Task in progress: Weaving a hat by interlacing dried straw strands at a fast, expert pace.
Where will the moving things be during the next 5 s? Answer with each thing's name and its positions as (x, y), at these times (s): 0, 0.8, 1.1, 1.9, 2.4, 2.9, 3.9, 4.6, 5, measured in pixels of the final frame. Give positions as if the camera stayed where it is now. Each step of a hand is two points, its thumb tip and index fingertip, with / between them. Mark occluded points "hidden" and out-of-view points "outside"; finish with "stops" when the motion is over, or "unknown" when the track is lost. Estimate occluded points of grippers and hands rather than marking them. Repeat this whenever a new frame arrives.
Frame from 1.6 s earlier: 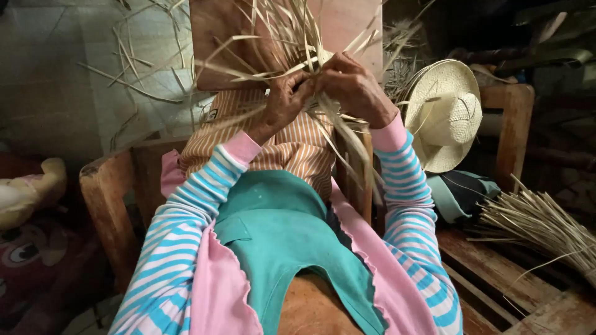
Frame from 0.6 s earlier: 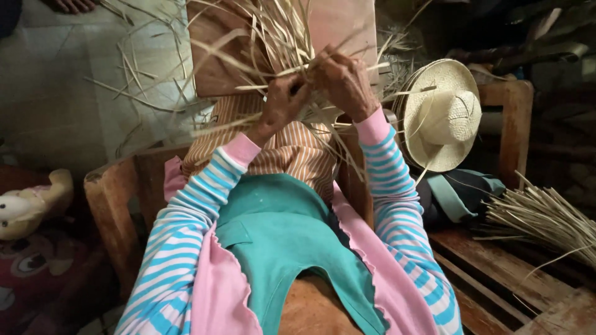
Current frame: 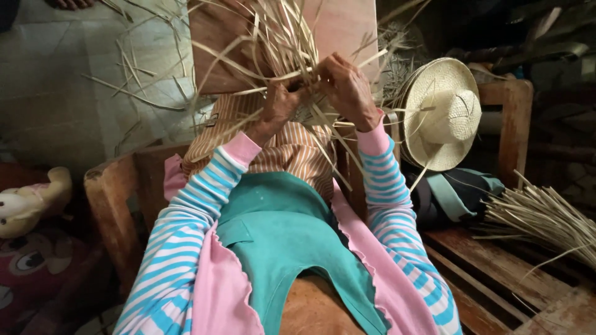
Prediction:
partly woven straw hat: (309, 84) (360, 49) (339, 46) (320, 29) (312, 37) (317, 35) (306, 39) (310, 42) (313, 41)
left hand: (317, 89)/(316, 78) (363, 52)/(355, 61) (338, 54)/(335, 64) (310, 37)/(299, 55) (300, 54)/(296, 59) (311, 38)/(300, 40) (285, 54)/(284, 64) (299, 62)/(290, 66) (302, 69)/(306, 63)
right hand: (318, 77)/(319, 76) (373, 69)/(367, 75) (337, 70)/(341, 72) (328, 95)/(327, 101) (322, 46)/(312, 36) (334, 45)/(341, 48) (304, 56)/(306, 43) (304, 48)/(311, 51) (306, 45)/(315, 52)

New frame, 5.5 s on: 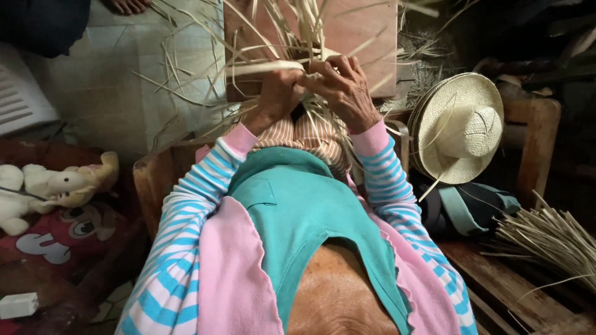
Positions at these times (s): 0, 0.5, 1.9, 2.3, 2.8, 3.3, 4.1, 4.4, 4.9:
right hand: (309, 77)/(300, 76) (320, 62)/(324, 72) (310, 70)/(305, 66) (310, 80)/(303, 68) (310, 80)/(310, 73) (303, 70)/(310, 74) (313, 104)/(314, 103) (329, 85)/(322, 86) (318, 77)/(317, 81)

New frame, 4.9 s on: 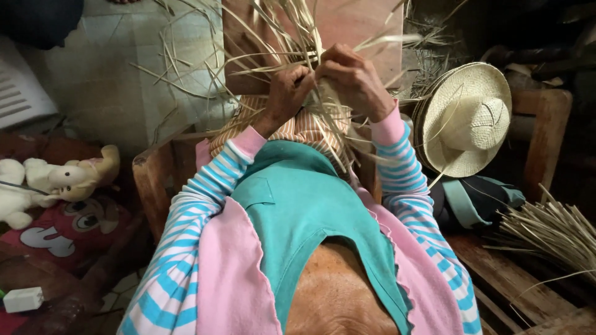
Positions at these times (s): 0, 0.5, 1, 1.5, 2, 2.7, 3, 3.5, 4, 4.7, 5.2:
partly woven straw hat: (319, 67) (317, 69) (321, 75) (319, 74) (324, 71) (331, 52) (330, 50) (319, 48) (309, 43) (316, 50) (318, 54)
left hand: (315, 72)/(304, 86) (315, 72)/(307, 86) (312, 77)/(305, 88) (317, 80)/(320, 74) (313, 80)/(306, 91) (323, 59)/(318, 62) (319, 59)/(298, 71) (324, 64)/(302, 69) (319, 62)/(310, 57) (320, 53)/(309, 45) (314, 56)/(304, 49)
right hand: (320, 71)/(319, 75) (313, 81)/(313, 76) (319, 59)/(320, 57) (321, 76)/(324, 72) (319, 96)/(321, 96) (324, 82)/(323, 83) (324, 83)/(320, 82) (328, 61)/(322, 56) (319, 52)/(312, 48) (320, 66)/(323, 69) (351, 96)/(340, 64)

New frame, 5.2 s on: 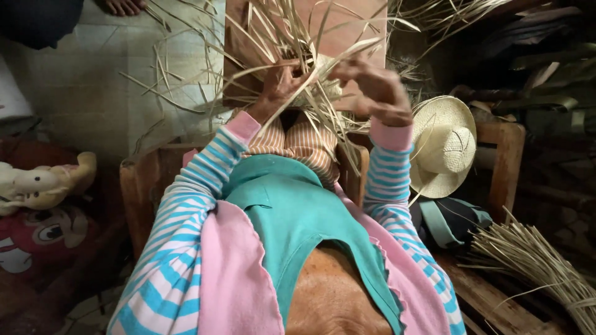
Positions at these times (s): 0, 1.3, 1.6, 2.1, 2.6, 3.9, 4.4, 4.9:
left hand: (311, 76)/(302, 69) (305, 76)/(299, 86) (303, 79)/(302, 86) (312, 90)/(306, 87) (302, 86)/(302, 88) (308, 88)/(307, 85) (312, 92)/(314, 81) (317, 92)/(316, 87)
right hand: (356, 104)/(351, 74) (306, 85)/(305, 81) (309, 83)/(306, 82) (309, 80)/(309, 81) (316, 86)/(304, 84) (310, 78)/(301, 70) (319, 71)/(324, 79) (331, 82)/(338, 91)

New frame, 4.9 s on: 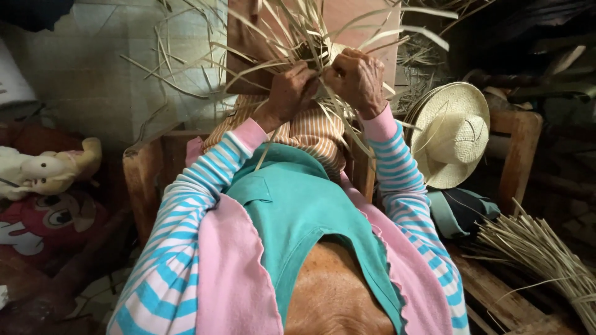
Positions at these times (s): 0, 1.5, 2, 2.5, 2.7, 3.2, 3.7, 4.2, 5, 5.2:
partly woven straw hat: (321, 60) (315, 63) (312, 69) (319, 68) (320, 69) (319, 67) (316, 70) (315, 72) (313, 73) (324, 86)
left hand: (321, 79)/(319, 74) (315, 76)/(315, 78) (310, 77)/(304, 84) (314, 71)/(312, 75) (316, 72)/(316, 73) (319, 69)/(307, 84) (320, 71)/(321, 78) (318, 73)/(309, 86) (317, 78)/(317, 71) (315, 84)/(303, 95)
right hand: (336, 68)/(343, 79) (325, 65)/(334, 67) (310, 60)/(313, 64) (317, 102)/(315, 101) (335, 85)/(323, 89) (328, 84)/(325, 76) (324, 79)/(323, 74) (318, 84)/(320, 81) (317, 60)/(320, 58) (335, 59)/(337, 59)

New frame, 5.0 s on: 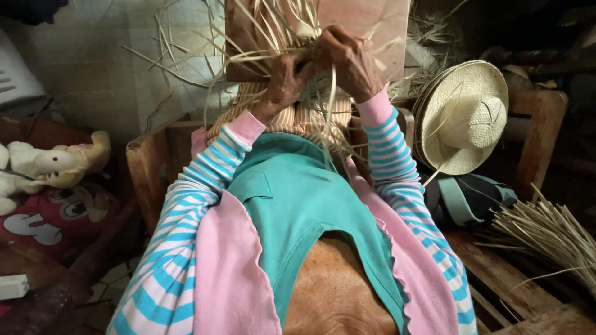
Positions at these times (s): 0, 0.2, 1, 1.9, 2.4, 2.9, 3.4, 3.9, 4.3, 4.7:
partly woven straw hat: (315, 58) (326, 72) (322, 70) (329, 65) (321, 68) (325, 68) (330, 72) (323, 73) (319, 71) (318, 69)
left hand: (319, 63)/(320, 55) (318, 70)/(306, 82) (321, 72)/(323, 65) (317, 68)/(305, 78) (319, 73)/(310, 69) (324, 77)/(321, 70) (318, 78)/(310, 83) (308, 74)/(297, 84) (306, 67)/(301, 79) (308, 69)/(305, 78)
right hand: (318, 44)/(321, 41) (336, 42)/(339, 42) (325, 64)/(324, 64) (328, 101)/(318, 102) (329, 83)/(323, 71) (332, 71)/(332, 70) (307, 116)/(299, 109) (328, 87)/(327, 83) (316, 83)/(315, 75) (308, 75)/(314, 68)

